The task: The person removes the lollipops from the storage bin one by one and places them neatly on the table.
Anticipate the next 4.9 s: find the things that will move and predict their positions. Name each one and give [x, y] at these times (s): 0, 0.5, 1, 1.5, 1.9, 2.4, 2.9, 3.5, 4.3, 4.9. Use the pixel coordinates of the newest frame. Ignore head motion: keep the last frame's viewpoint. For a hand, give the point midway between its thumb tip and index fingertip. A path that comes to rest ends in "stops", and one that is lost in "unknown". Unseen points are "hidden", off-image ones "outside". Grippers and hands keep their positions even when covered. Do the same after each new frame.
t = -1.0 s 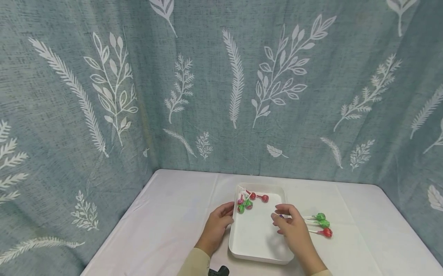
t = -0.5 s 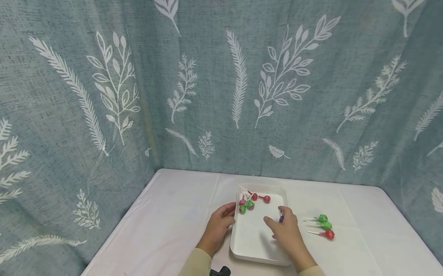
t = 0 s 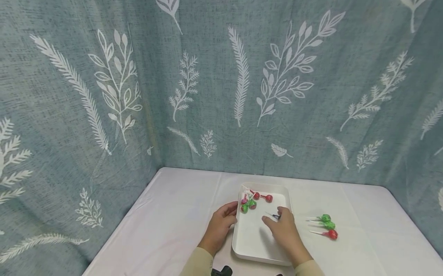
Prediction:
purple lollipop: [278, 217] [276, 216] [276, 219] [273, 217] [269, 219] [267, 217] [268, 213] [275, 213] [296, 217] [316, 220]
right hand: [261, 209] [259, 211] [262, 211] [261, 211] [257, 214] [255, 214] [258, 209] [264, 208] [285, 211] [306, 214]

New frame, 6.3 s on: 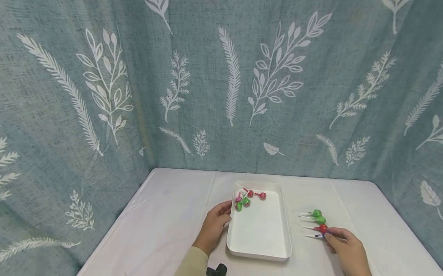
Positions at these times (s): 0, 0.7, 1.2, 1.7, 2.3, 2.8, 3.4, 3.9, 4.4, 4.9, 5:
right hand: [314, 229] [317, 229] [321, 227] [326, 221] [310, 215] [287, 211] [265, 202] [257, 199] [245, 196] [240, 191] [240, 188]

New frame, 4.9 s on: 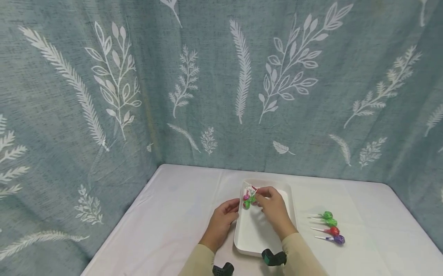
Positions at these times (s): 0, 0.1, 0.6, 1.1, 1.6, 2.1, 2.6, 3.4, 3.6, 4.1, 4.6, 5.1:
green lollipop: [253, 199] [253, 199] [253, 199] [252, 199] [254, 201] [258, 196] [261, 191] [269, 190] [275, 191] [283, 197] [294, 205] [307, 215]
right hand: [247, 190] [248, 187] [248, 189] [244, 196] [243, 201] [247, 193] [251, 188] [260, 188] [263, 190] [272, 195] [283, 201] [296, 210]

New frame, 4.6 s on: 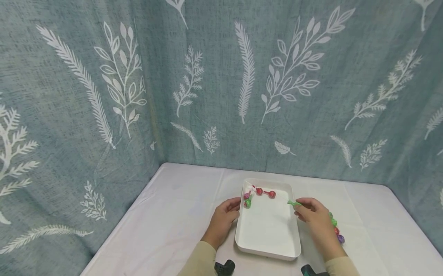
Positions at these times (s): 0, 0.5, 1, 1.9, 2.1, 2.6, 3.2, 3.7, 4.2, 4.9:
green lollipop: [295, 204] [307, 214] [327, 225] [342, 242] [342, 243] [339, 247] stops
right hand: [285, 200] [297, 209] [315, 220] [328, 236] [327, 237] [326, 243] [329, 239] [338, 232] [324, 225] [287, 217]

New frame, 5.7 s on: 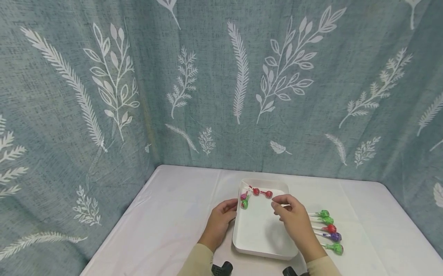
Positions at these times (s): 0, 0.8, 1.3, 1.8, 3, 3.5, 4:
green lollipop: [245, 203] [245, 203] [245, 203] [245, 203] [244, 205] [250, 197] [253, 191]
right hand: [262, 199] [252, 189] [248, 184] [243, 190] [233, 204] [240, 196] [242, 189]

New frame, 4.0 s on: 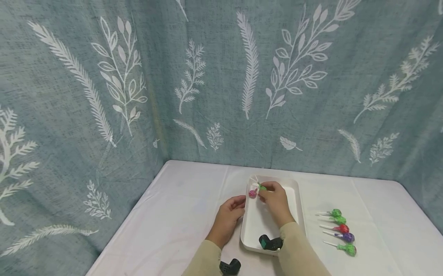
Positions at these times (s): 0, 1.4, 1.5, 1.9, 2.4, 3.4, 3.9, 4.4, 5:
green lollipop: [262, 188] [273, 193] [273, 194] [279, 197] [287, 199] [302, 209] [312, 215] [325, 221] [342, 231]
right hand: [251, 186] [264, 188] [265, 189] [268, 191] [276, 193] [291, 202] [302, 206] [312, 215] [325, 223]

